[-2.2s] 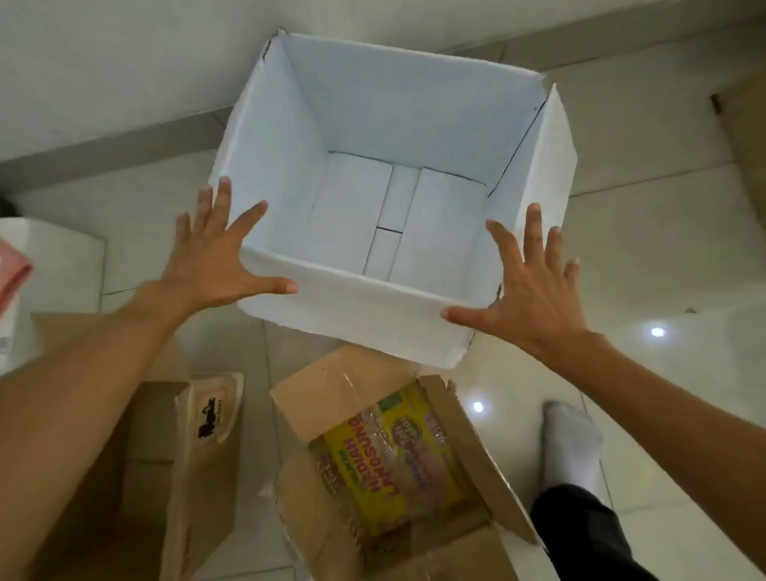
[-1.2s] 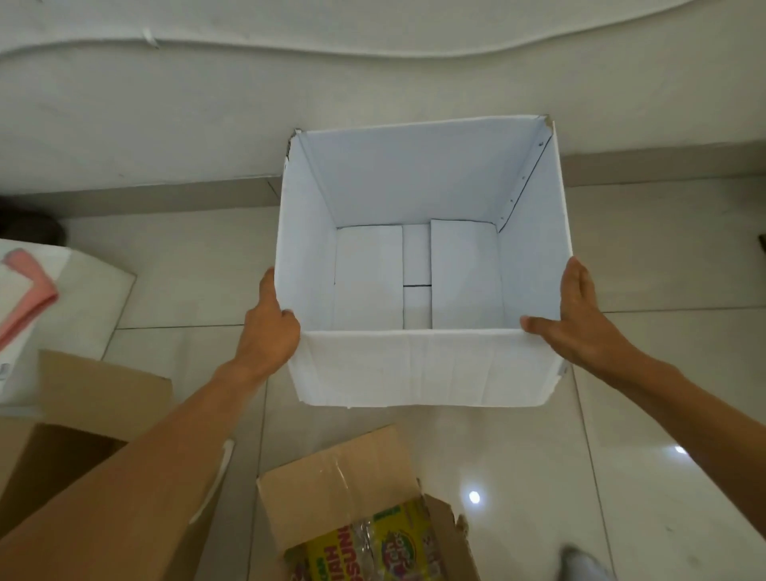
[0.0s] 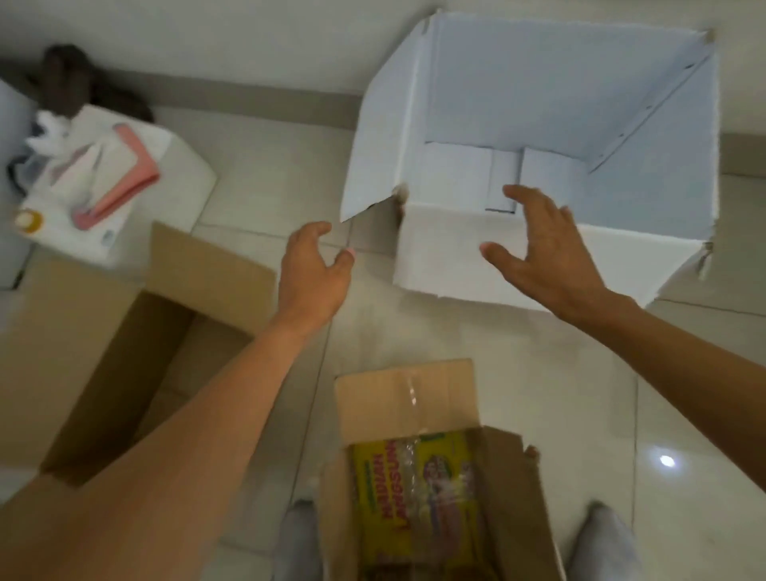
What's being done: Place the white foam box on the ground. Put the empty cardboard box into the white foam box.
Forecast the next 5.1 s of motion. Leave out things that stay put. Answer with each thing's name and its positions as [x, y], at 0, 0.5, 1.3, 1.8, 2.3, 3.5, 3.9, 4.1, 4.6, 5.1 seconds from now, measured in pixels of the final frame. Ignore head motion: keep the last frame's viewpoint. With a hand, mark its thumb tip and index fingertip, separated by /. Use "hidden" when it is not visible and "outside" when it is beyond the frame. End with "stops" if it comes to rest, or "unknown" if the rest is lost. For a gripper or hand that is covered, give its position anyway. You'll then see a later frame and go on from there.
plain brown cardboard box: [132, 371] [132, 371] [130, 416] [168, 385] [188, 356] [206, 337] stops
small cardboard box with yellow printed interior: [431, 497] [431, 497] [431, 497] [431, 497] [431, 497] [431, 497] [431, 497] [430, 518] [436, 499] [479, 493]
left hand: [348, 245]/[329, 220] [122, 435]/[106, 414] [20, 554]/outside [28, 420]/[32, 415] [45, 326]/[46, 316] [141, 367]/[121, 327] [409, 433]/[410, 402] [421, 423]/[413, 371] [389, 404]/[377, 377] [384, 476]/[376, 466]
right hand: [485, 243]/[506, 188] [220, 330]/[240, 278] [206, 299]/[228, 280] [264, 377]/[274, 356] [261, 424]/[280, 395] [347, 563]/[356, 576] outside outside outside outside/[604, 562]

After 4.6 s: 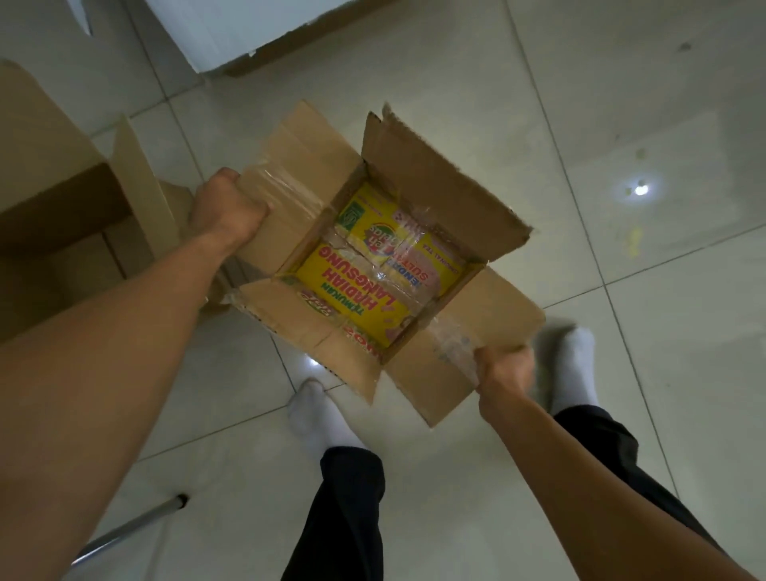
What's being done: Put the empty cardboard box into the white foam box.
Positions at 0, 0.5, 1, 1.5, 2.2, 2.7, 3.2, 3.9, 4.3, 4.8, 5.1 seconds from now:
plain brown cardboard box: [66, 228] [66, 228] [66, 228] [66, 228] [66, 228] [90, 278] outside outside outside outside outside
small cardboard box with yellow printed interior: [381, 266] [407, 231] [403, 238] [399, 235] [406, 233] stops
left hand: [273, 201]/[248, 185] [298, 257]/[290, 256] [320, 289]/[315, 299] [312, 272]/[278, 275] outside outside outside unknown
right hand: [482, 355]/[495, 346] [522, 210]/[517, 195] [514, 171]/[506, 158] [518, 181]/[542, 129] [135, 241]/[182, 207] [156, 242]/[172, 222] outside/[44, 177] unknown

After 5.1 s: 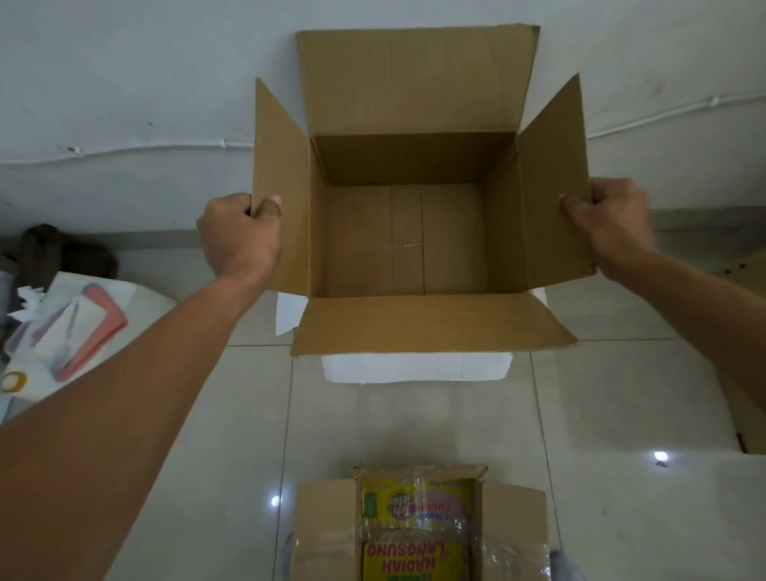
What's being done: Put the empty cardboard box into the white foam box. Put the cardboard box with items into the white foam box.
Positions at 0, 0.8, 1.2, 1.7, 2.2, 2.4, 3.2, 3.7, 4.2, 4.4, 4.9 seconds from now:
plain brown cardboard box: [419, 216] [411, 259] stops
small cardboard box with yellow printed interior: [419, 533] [419, 533] [419, 533] [419, 533] [419, 533] [419, 533] [415, 547] [423, 552] [455, 453] [443, 333] [405, 231]
left hand: [274, 195]/[263, 232] [313, 253]/[311, 267] [322, 261]/[317, 275] [298, 290]/[283, 279] [329, 472]/[312, 456] [340, 532]/[316, 508] [317, 580]/outside outside [284, 525]/[277, 579] [283, 373]/[281, 430] [299, 241]/[297, 266]
right hand: [563, 190]/[559, 204] [503, 248]/[506, 247] [495, 253]/[512, 256] [508, 275]/[517, 258] [506, 489]/[510, 469] [507, 554]/[514, 529] outside/[522, 578] outside [661, 504]/[647, 513] [639, 350]/[628, 361] [516, 221]/[512, 230]

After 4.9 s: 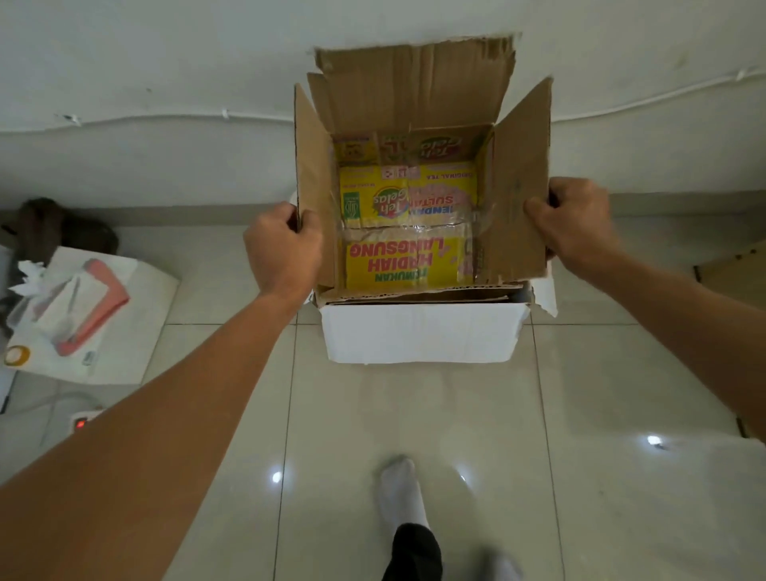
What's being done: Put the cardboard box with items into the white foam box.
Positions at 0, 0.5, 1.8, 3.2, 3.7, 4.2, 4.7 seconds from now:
large white box: [421, 326] [421, 326] [421, 326] [421, 326] [421, 326] [407, 305] [407, 304]
plain brown cardboard box: [443, 296] [443, 296] [443, 296] [443, 296] [443, 296] [426, 217] [469, 232]
small cardboard box with yellow printed interior: [413, 206] [409, 235] [405, 261] [404, 257] [405, 263] [407, 258] [427, 264]
left hand: [305, 213]/[304, 239] [326, 236]/[323, 256] [354, 284]/[342, 252] [437, 288]/[430, 290] [370, 295]/[345, 248] [329, 269]/[288, 260] [351, 285]/[343, 285]
right hand: [530, 196]/[525, 205] [498, 228]/[498, 236] [478, 279]/[468, 253] [414, 220]/[418, 194] [480, 293]/[470, 250] [507, 263]/[537, 250] [542, 279]/[540, 270]

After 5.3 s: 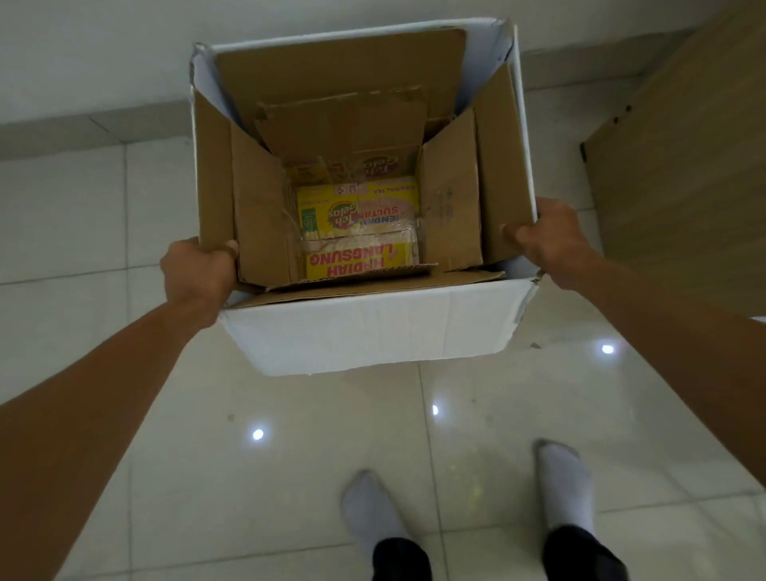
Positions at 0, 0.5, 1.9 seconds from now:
large white box: [369, 246] [498, 257] [578, 239]
plain brown cardboard box: [357, 168] [484, 186] [568, 162]
small cardboard box with yellow printed interior: [357, 210] [495, 229] [573, 202]
left hand: [231, 244]/[226, 243] [381, 259]/[365, 256] [466, 224]/[452, 225]
right hand: [503, 225]/[505, 208] [623, 238]/[634, 218] [709, 238]/[716, 221]

